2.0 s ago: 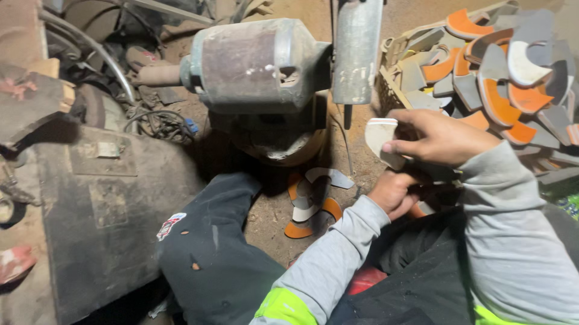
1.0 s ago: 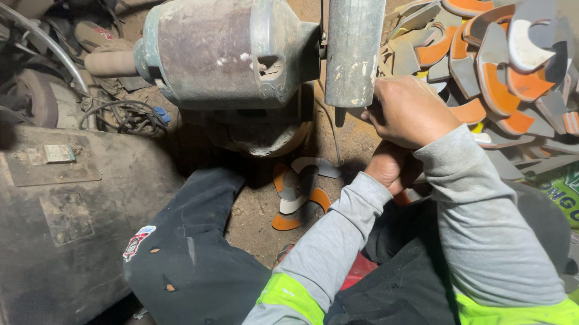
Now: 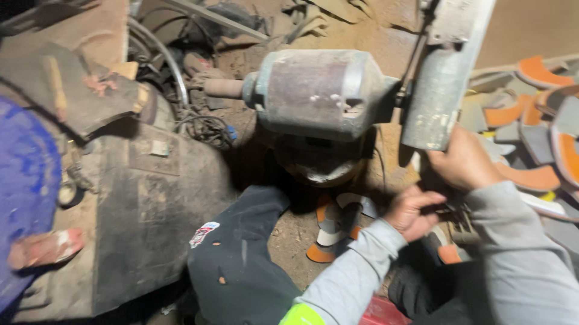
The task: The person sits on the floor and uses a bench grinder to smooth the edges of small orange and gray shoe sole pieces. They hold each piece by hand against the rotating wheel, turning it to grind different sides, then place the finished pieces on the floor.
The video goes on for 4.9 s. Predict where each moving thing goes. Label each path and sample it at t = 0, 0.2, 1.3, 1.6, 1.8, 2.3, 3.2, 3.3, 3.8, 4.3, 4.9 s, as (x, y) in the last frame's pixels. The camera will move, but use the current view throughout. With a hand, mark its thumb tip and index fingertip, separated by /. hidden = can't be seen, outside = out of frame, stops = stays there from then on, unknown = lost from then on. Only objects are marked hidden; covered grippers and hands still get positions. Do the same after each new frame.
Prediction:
white and gray curved sole piece stack: (429, 172) (418, 171) (417, 170) (427, 194) (416, 175) (409, 161) (411, 167) (418, 179) (419, 193) (415, 164) (417, 159)
left hand: (442, 195)/(446, 181) (425, 189)/(433, 178) (431, 189)/(433, 189) (459, 225)/(463, 224) (433, 206)/(439, 201) (416, 181)/(426, 178) (426, 190)/(436, 187) (448, 209)/(458, 208) (438, 217)/(437, 213) (490, 202)/(498, 192) (493, 193)/(499, 181)
right hand: (429, 145)/(428, 131) (418, 138)/(425, 121) (419, 131)/(423, 130) (424, 171)/(423, 171) (418, 148)/(420, 155) (417, 132)/(426, 134) (416, 132)/(426, 138) (415, 153)/(427, 163) (425, 171)/(421, 170) (425, 166)/(421, 148) (421, 153)/(434, 139)

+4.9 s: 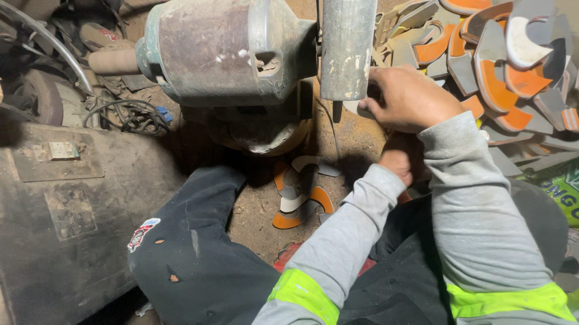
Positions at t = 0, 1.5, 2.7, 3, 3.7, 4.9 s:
white and gray curved sole piece stack: (359, 110) (353, 104) (350, 112) (351, 104) (368, 146) (362, 103)
left hand: (431, 130)/(435, 118) (359, 116)/(357, 119) (372, 138)/(377, 141) (365, 118)/(370, 120) (389, 165)/(388, 170) (419, 142)/(431, 134)
right hand: (360, 104)/(371, 86) (350, 52)/(368, 57) (353, 77)/(364, 78) (351, 60)/(366, 55) (373, 127)/(367, 114) (382, 113)/(386, 102)

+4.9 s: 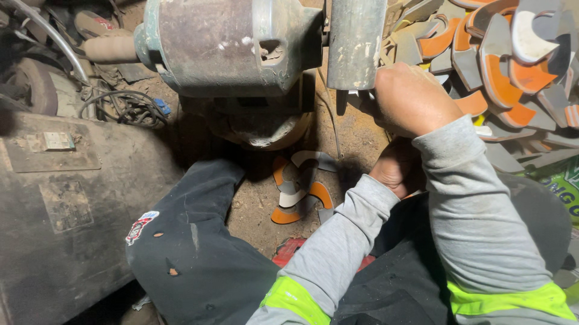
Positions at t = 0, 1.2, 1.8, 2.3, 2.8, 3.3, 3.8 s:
white and gray curved sole piece stack: (364, 97) (356, 111) (354, 102) (374, 153) (355, 134) (361, 148) (366, 150)
left hand: (420, 138)/(432, 130) (363, 133)/(362, 130) (359, 120)/(363, 111) (415, 177)/(420, 173) (331, 157)/(330, 149) (341, 175)/(347, 140) (362, 179)/(348, 153)
right hand: (384, 108)/(389, 97) (356, 68)/(369, 62) (352, 55)/(368, 49) (368, 130)/(368, 107) (381, 141)/(374, 129) (381, 150)/(363, 134) (385, 144)/(363, 116)

